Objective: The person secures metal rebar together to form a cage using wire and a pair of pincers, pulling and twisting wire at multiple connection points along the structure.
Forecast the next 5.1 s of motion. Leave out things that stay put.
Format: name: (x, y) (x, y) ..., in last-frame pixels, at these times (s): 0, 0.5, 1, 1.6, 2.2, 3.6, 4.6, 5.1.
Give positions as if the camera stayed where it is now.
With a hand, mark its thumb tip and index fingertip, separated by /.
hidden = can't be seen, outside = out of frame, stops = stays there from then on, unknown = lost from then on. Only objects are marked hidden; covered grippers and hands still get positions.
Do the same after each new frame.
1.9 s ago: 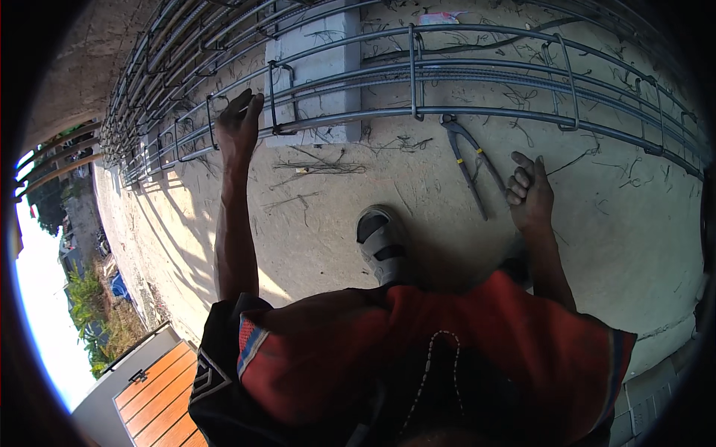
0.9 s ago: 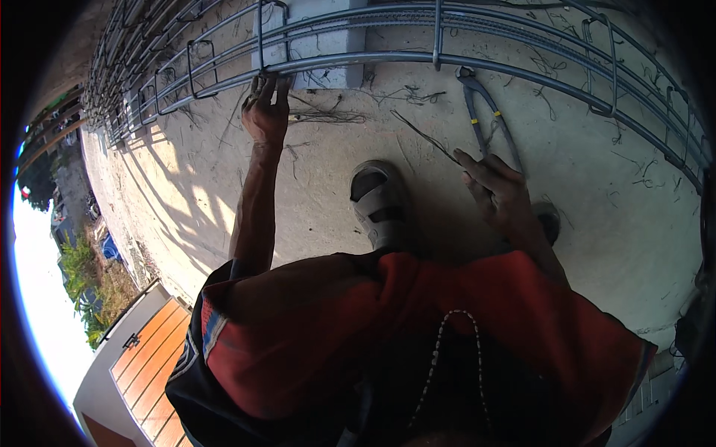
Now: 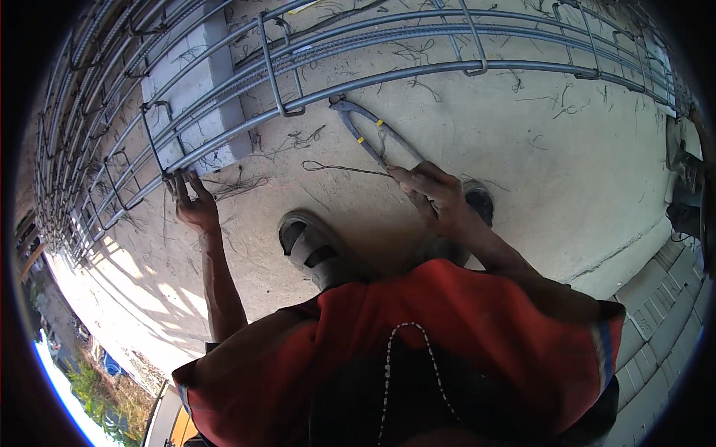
folded tie wire: (347, 169) (398, 139) (435, 119) (425, 183) hidden (478, 70) (484, 69) (469, 66)
left hand: (195, 173)/(179, 171) (350, 201)/(352, 187) (386, 182)/(430, 124) (367, 176)/(388, 156) (459, 90)/(431, 68) (465, 80)/(456, 76) (472, 84)/(468, 78) (464, 81)/(459, 75)
right hand: (406, 189)/(393, 170) (437, 177)/(431, 160) (490, 163)/(485, 139) (478, 199)/(468, 189) (563, 37)/(554, 32) (484, 68)/(484, 68) (506, 53)/(503, 47) (501, 67)/(496, 55)

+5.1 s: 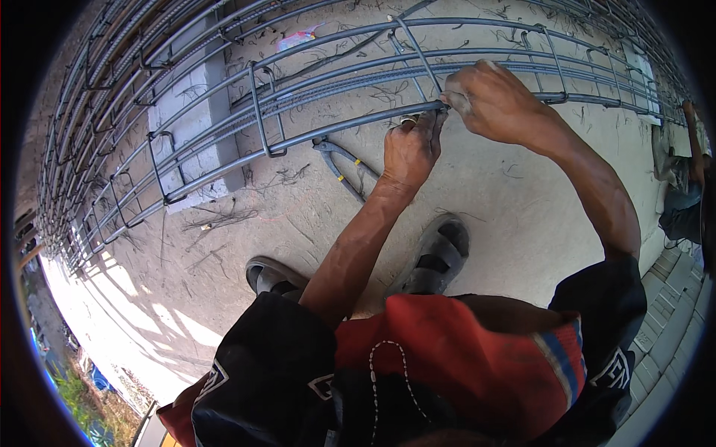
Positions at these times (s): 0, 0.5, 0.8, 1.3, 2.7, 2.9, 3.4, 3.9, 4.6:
bundle of tie wires: (222, 221) (222, 221) (222, 221) (222, 221) (234, 215) (228, 210) (209, 235) (219, 224) (283, 195)
folded tie wire: hidden hidden hidden hidden hidden hidden hidden (262, 189) (373, 190)
left hand: (439, 120)/(435, 115) (437, 115)/(442, 122) (448, 120)/(446, 122) (445, 123)/(447, 131) (237, 222)/(235, 212) (227, 218)/(222, 214) (160, 229)/(162, 232) (176, 228)/(182, 230) (259, 224)/(256, 219)
right hand: (471, 105)/(466, 94) (450, 163)/(452, 123) (459, 159)/(458, 123) (459, 111)/(447, 98) (363, 254)/(363, 249) (360, 240)/(359, 235) (330, 212)/(322, 200) (297, 188)/(289, 183) (401, 196)/(391, 186)

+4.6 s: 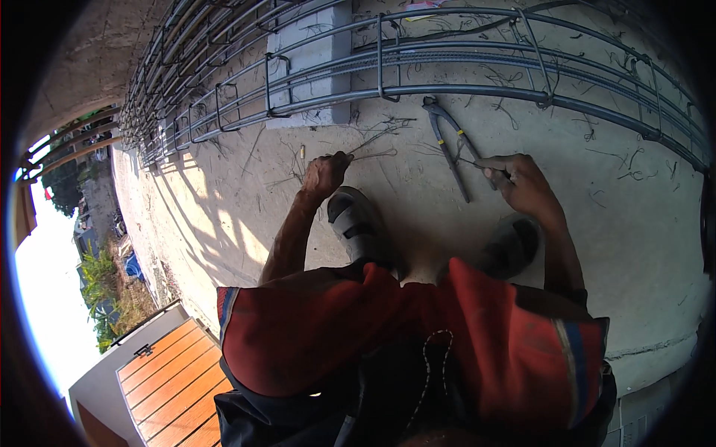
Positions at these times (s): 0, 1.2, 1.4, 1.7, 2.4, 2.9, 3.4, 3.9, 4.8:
folded tie wire: (453, 158) (522, 91) (532, 95) (574, 108) (527, 14) (540, 28) (534, 36) stops
left hand: (337, 165)/(336, 160) (521, 44)/(482, 21) (530, 37)/(492, 8) (542, 46)/(510, 28) (521, 38)/(494, 12) (517, 37)/(512, 48) (524, 44)/(519, 52) (525, 51)/(522, 56) (525, 49)/(524, 57)
right hand: (477, 170)/(470, 159) (520, 109)/(525, 105) (517, 111)/(522, 105) (566, 129)/(564, 119) outside (563, 22)/(555, 17) (570, 61)/(545, 40) (559, 51)/(542, 35) (543, 35)/(526, 29)

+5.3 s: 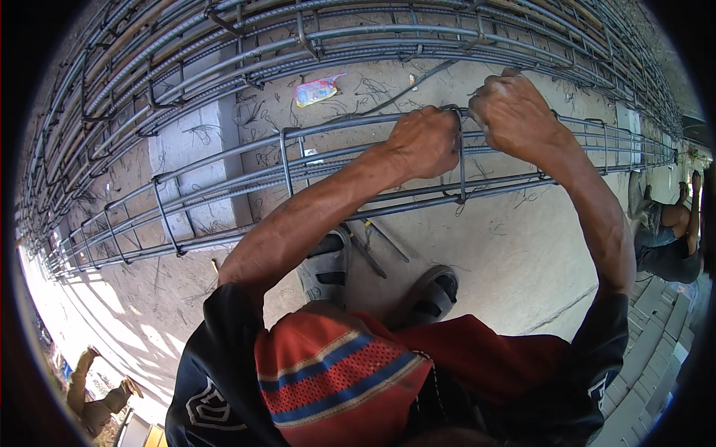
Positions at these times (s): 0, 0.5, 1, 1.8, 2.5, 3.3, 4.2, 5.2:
bundle of tie wires: hidden hidden hidden hidden (255, 257) (241, 287) (258, 254) (258, 254)
folded tie wire: (463, 112) (456, 108) (450, 108) (450, 98) (450, 98) (450, 98) (450, 98) hidden
folded tie wire: hidden hidden hidden hidden hidden (284, 262) (295, 247) (472, 249)
left hand: (447, 141)/(442, 137) (475, 82)/(447, 86) (450, 126)/(435, 138) (375, 308)/(369, 280) (230, 274)/(228, 274) (239, 295)/(242, 297) (245, 286)/(239, 278) (357, 254)/(353, 248)
right hand: (492, 104)/(486, 107) (456, 144)/(464, 141) (454, 101)/(465, 94) (489, 293)/(501, 292) (361, 276)/(366, 270) (346, 275)/(344, 255) (324, 257)/(322, 250) (484, 270)/(479, 266)

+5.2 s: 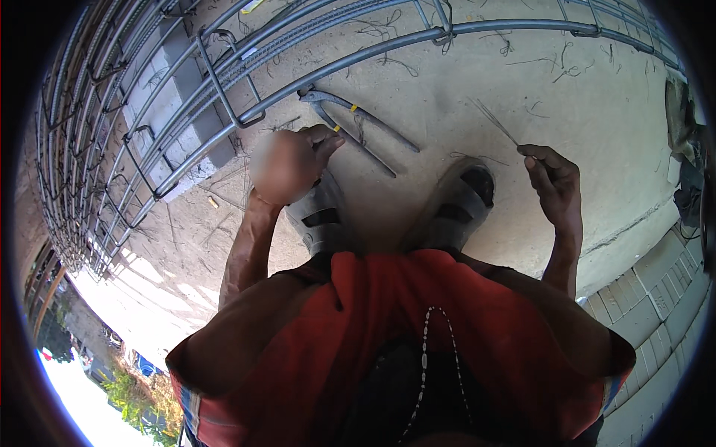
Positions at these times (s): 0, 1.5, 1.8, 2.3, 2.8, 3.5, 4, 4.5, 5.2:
folded tie wire: (496, 123) (432, 51) (431, 52) (451, 63) (461, 48) (440, 52) (433, 48) (442, 44) (439, 57)
left hand: (345, 152)/(341, 147) (414, 54)/(414, 44) (410, 54)/(414, 46) (405, 58)/(414, 40) (408, 61)/(406, 58) (414, 67)/(415, 74) (411, 68)/(417, 66) (406, 64)/(406, 48) (436, 73)/(431, 65)
right hand: (521, 159)/(514, 155) (438, 70)/(435, 58) (444, 82)/(439, 68) (469, 99)/(467, 91) (480, 57)/(477, 53) (510, 46)/(453, 22) (472, 52)/(490, 29) (466, 43)/(469, 39) (431, 95)/(436, 91)

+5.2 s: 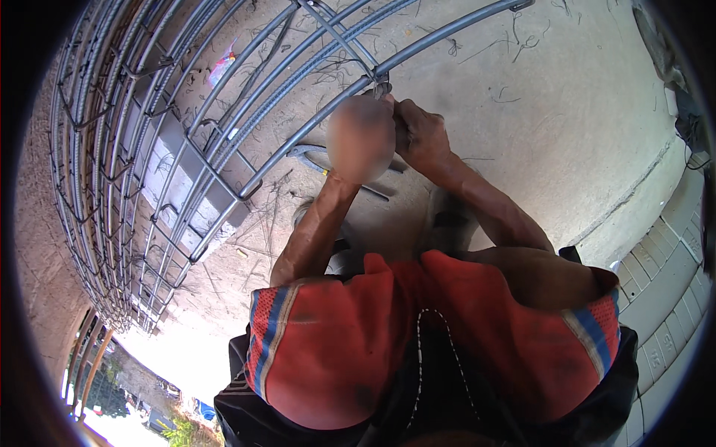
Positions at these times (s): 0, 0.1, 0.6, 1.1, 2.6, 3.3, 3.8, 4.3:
pincers with yellow-banded handles: (319, 162) (319, 162) (319, 162) (319, 162) (319, 162) (390, 191) (446, 141) (428, 135)
left hand: (390, 101)/(387, 92) (384, 104)/(386, 99) (387, 106)/(391, 97) (389, 102)/(393, 88) (328, 219)/(326, 207) (378, 172)/(382, 163) (457, 126)/(436, 98) (427, 102)/(423, 85)
right hand: (395, 120)/(397, 116) (397, 122)/(397, 117) (389, 113)/(401, 108) (389, 97)/(401, 84) (394, 101)/(389, 97) (418, 240)/(403, 214) (474, 190)/(459, 144) (450, 164)/(443, 121)

